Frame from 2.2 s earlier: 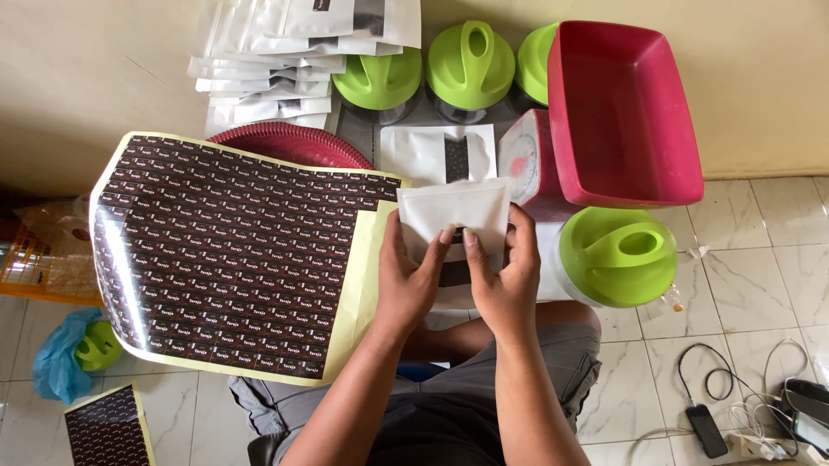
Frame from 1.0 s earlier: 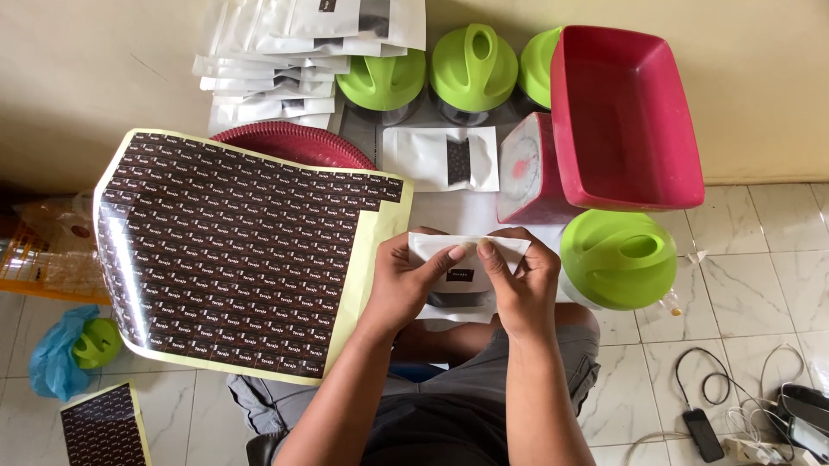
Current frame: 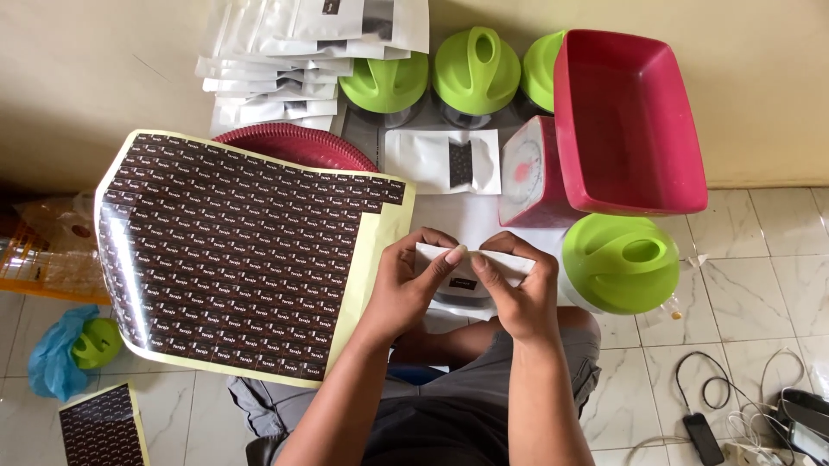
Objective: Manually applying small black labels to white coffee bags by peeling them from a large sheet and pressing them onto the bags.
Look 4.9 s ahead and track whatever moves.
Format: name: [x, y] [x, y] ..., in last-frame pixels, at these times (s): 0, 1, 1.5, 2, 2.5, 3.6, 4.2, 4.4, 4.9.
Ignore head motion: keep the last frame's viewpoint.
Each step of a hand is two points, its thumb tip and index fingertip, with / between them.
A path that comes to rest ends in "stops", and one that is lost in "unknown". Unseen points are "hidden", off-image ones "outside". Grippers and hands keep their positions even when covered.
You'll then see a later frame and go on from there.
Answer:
white coffee bag with black label: [466, 278] [472, 262] [468, 255] [471, 266] [468, 276] [469, 265] [471, 264] [467, 260] [471, 269]
left hand: [463, 250]/[459, 254] [447, 250]/[437, 250] [430, 240]/[427, 244] [440, 243]/[437, 248] [459, 259]/[450, 261] [458, 256]/[445, 256] [438, 252]/[427, 253] [432, 250]/[424, 251] [438, 252]/[431, 254]
right hand: [475, 252]/[475, 266] [520, 241]/[520, 248] [520, 241]/[522, 247] [516, 246]/[516, 249] [486, 255]/[487, 264] [494, 248]/[497, 263] [518, 243]/[518, 255] [516, 247]/[518, 256] [509, 251]/[510, 259]

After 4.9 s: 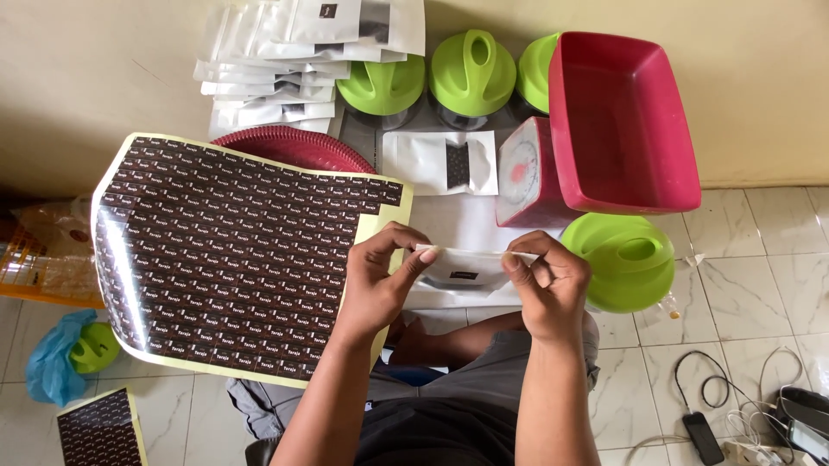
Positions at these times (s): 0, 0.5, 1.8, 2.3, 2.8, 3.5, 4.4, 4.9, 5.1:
left hand: [436, 253]/[430, 255] [450, 260]/[440, 258] [449, 256]/[437, 256] [433, 250]/[426, 252] [439, 251]/[431, 251] [457, 257]/[449, 252] [467, 263]/[462, 262] [471, 271]/[466, 271] [473, 272]/[468, 269]
right hand: [506, 251]/[508, 260] [478, 255]/[486, 265] [492, 249]/[498, 258] [512, 241]/[517, 254] [522, 243]/[524, 256] [525, 246]/[524, 253] [481, 259]/[483, 268] stops

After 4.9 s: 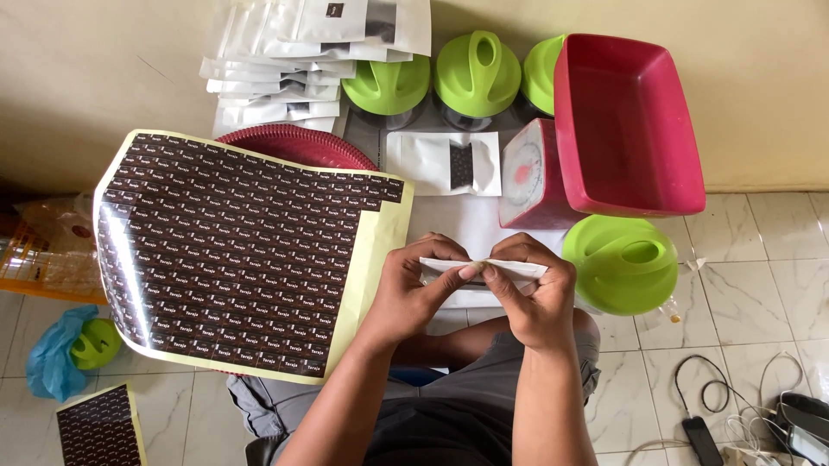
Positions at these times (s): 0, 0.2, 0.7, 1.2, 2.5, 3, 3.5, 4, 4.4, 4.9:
white coffee bag with black label: [479, 274] [480, 275] [474, 266] [509, 256] [387, 185] [373, 123] [364, 3] [362, 12] stops
left hand: [475, 270]/[469, 270] [477, 272]/[471, 268] [451, 253]/[444, 254] [415, 237]/[408, 241] [415, 232]/[394, 213] [371, 200]/[350, 169] [347, 187]/[340, 165] [348, 187]/[345, 166] [353, 196]/[351, 177] [407, 224]/[400, 207]
right hand: [484, 262]/[487, 269] [482, 261]/[486, 269] [503, 248]/[506, 255] [554, 238]/[555, 243] [430, 238]/[444, 222] [417, 168]/[427, 159] [413, 14]/[429, 22] [413, 45]/[440, 5] [452, 69]/[467, 42] [452, 211]/[468, 195]

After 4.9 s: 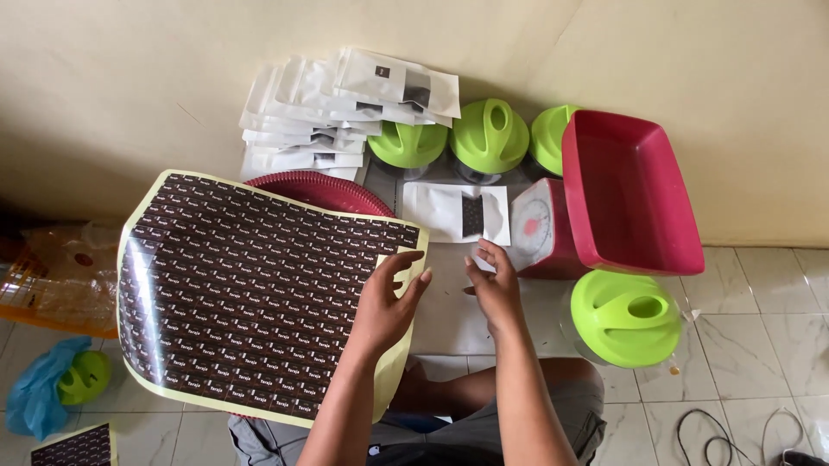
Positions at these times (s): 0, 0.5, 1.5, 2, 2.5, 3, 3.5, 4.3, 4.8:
unlabelled white coffee bag: [456, 214] [456, 214] [462, 221] [465, 292] [483, 300] [490, 274] [458, 295] [480, 318] [482, 326]
unlabelled white coffee bag: hidden hidden hidden [491, 255] [491, 273] stops
left hand: [431, 272]/[423, 254] [444, 277]/[434, 260] [433, 272]/[424, 257] [432, 274]/[429, 259] [446, 283]/[440, 266] [448, 276]/[446, 277] [450, 280]/[444, 283] [486, 305]/[480, 302] [480, 304]/[475, 307]
right hand: [468, 259]/[482, 243] [467, 246]/[490, 226] [479, 263]/[508, 248] [496, 332]/[518, 307] [540, 322]/[540, 318] [538, 327]/[545, 322] [488, 283]/[494, 269] [488, 302]/[486, 310] [488, 310]/[488, 313]

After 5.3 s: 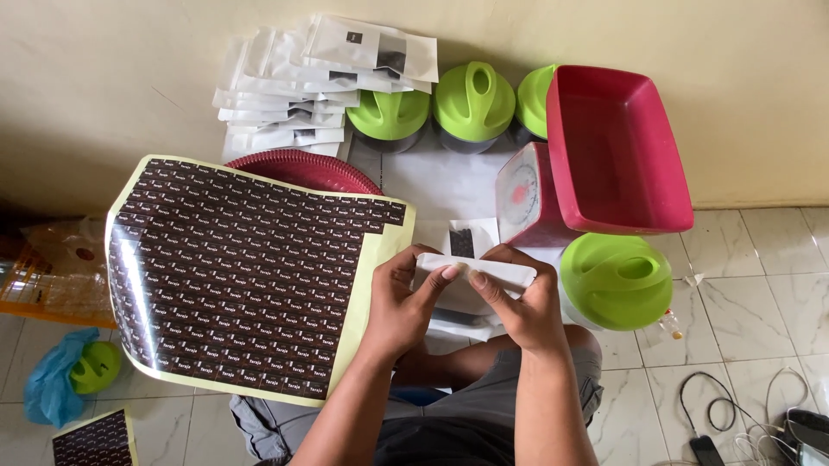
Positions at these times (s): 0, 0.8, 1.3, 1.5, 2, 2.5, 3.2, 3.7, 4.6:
unlabelled white coffee bag: [466, 291] [457, 284] [457, 276] [464, 278] [466, 284] [471, 290] [469, 281] [461, 276] [473, 255]
left hand: [456, 270]/[450, 272] [427, 264]/[421, 268] [421, 262]/[415, 266] [435, 268]/[427, 268] [458, 277]/[446, 283] [471, 282]/[465, 291] [446, 271]/[438, 272] [423, 262]/[420, 267] [354, 228]/[350, 217]
right hand: [473, 272]/[475, 281] [505, 268]/[512, 276] [501, 262]/[507, 275] [518, 261]/[519, 274] [492, 273]/[493, 271] [483, 275]/[481, 287] [510, 265]/[507, 275] [512, 263]/[511, 271] [487, 262]/[499, 252]

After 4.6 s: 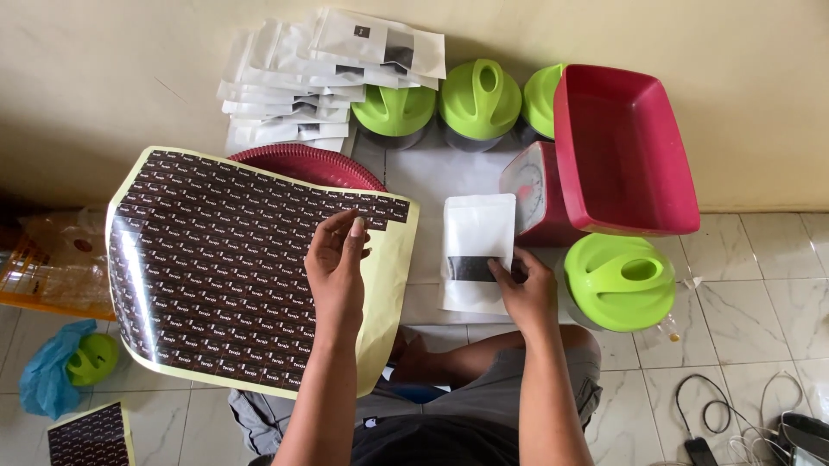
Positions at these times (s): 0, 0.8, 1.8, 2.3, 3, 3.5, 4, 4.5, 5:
left hand: [359, 223]/[355, 212] [360, 222]/[360, 215] [367, 227]/[364, 220] [378, 235]/[371, 221] [398, 242]/[395, 228] [391, 241]/[392, 229] [391, 239]/[391, 231] [386, 235]/[389, 231] [379, 235]/[383, 234]
right hand: [490, 259]/[503, 250] [435, 254]/[449, 226] [403, 236]/[432, 204] [412, 224]/[405, 223] [418, 221]/[408, 209] [418, 225]/[410, 214] stops

